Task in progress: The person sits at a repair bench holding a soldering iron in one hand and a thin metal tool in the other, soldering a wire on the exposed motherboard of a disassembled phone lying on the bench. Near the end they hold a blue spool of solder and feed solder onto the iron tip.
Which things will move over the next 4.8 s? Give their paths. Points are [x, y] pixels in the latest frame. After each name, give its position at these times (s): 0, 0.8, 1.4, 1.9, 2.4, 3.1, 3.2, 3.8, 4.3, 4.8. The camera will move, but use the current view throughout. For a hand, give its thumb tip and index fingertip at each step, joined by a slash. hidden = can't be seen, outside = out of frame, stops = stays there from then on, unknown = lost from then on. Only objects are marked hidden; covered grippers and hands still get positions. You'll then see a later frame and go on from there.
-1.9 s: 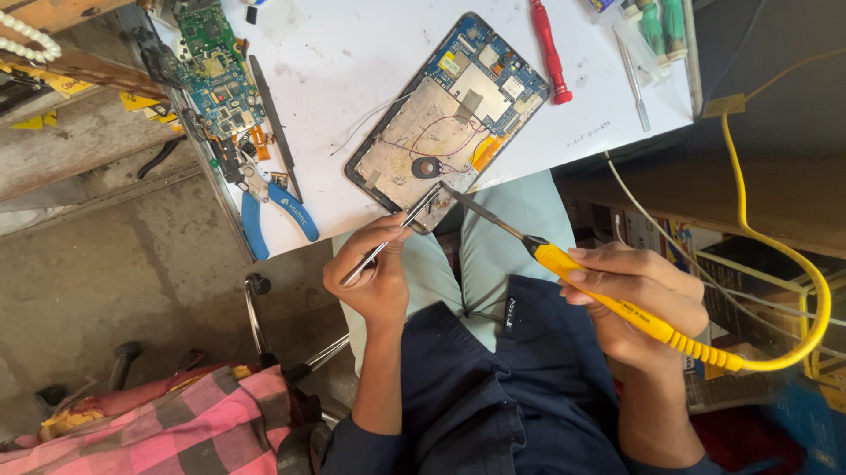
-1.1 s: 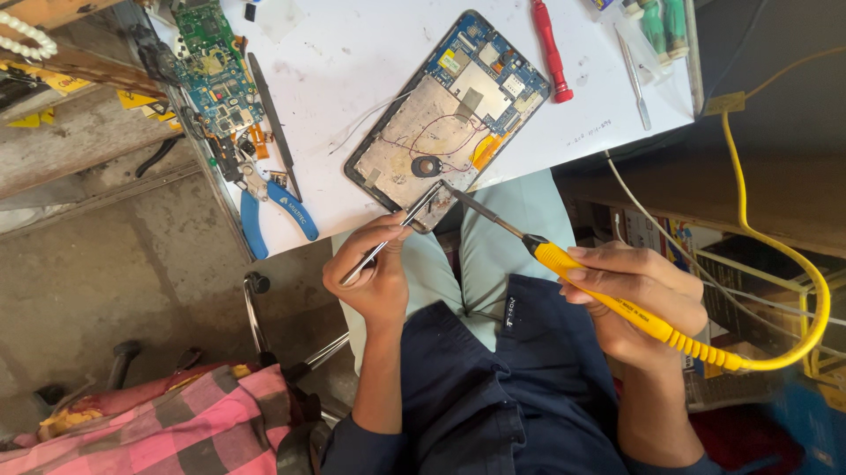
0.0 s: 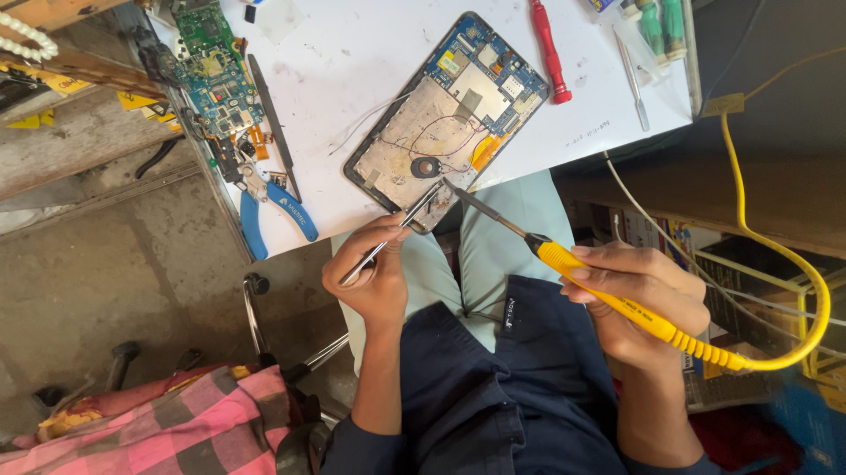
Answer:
yellow soldering iron: [570, 264] [614, 233] [636, 231] [648, 227] [644, 213] [648, 204] [652, 205] [664, 218] [649, 225] [598, 220]
metal tweezers: [390, 234] [387, 229] [387, 225] [376, 226] [319, 146] stops
blue solder spool: hidden hidden hidden hidden hidden hidden hidden hidden [369, 29] [396, 181]
left hand: [400, 224]/[394, 229] [401, 227]/[385, 225] [402, 226]/[386, 221] [390, 232]/[370, 223] [318, 154]/[303, 127] [312, 161]/[279, 122] [330, 156]/[291, 110] outside [393, 53]/outside [422, 199]/[370, 147]
right hand: [565, 276]/[580, 268] [633, 251]/[635, 242] [678, 245]/[664, 235] [694, 240]/[677, 230] [689, 226]/[674, 214] [689, 215]/[675, 205] [692, 217]/[679, 204] [704, 234]/[689, 220] [686, 242]/[675, 226] [633, 227]/[622, 213]

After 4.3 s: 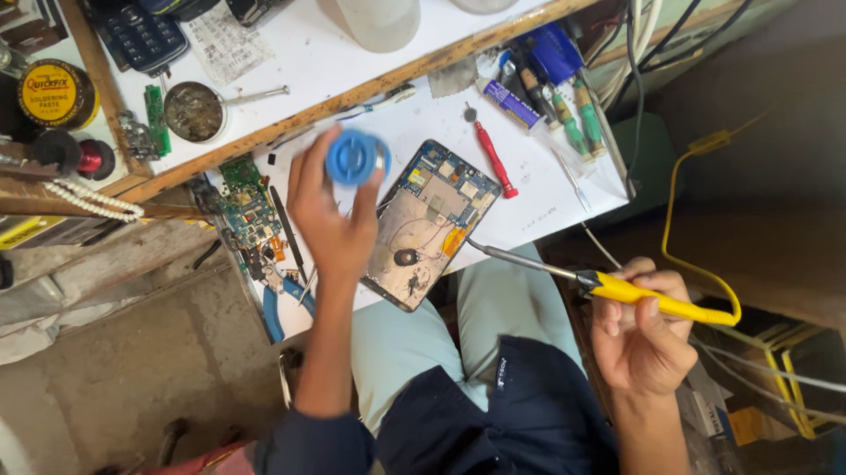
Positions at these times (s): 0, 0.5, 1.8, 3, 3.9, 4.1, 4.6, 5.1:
yellow soldering iron: [619, 289] [574, 286] [571, 299] stops
blue solder spool: [356, 157] [389, 266] [384, 291] [393, 296] stops
left hand: [377, 171]/[342, 126] [412, 279]/[366, 240] [397, 314]/[359, 256] [420, 307]/[369, 266] stops
right hand: [654, 303]/[642, 289] [607, 291]/[595, 279] [603, 298]/[589, 288] stops

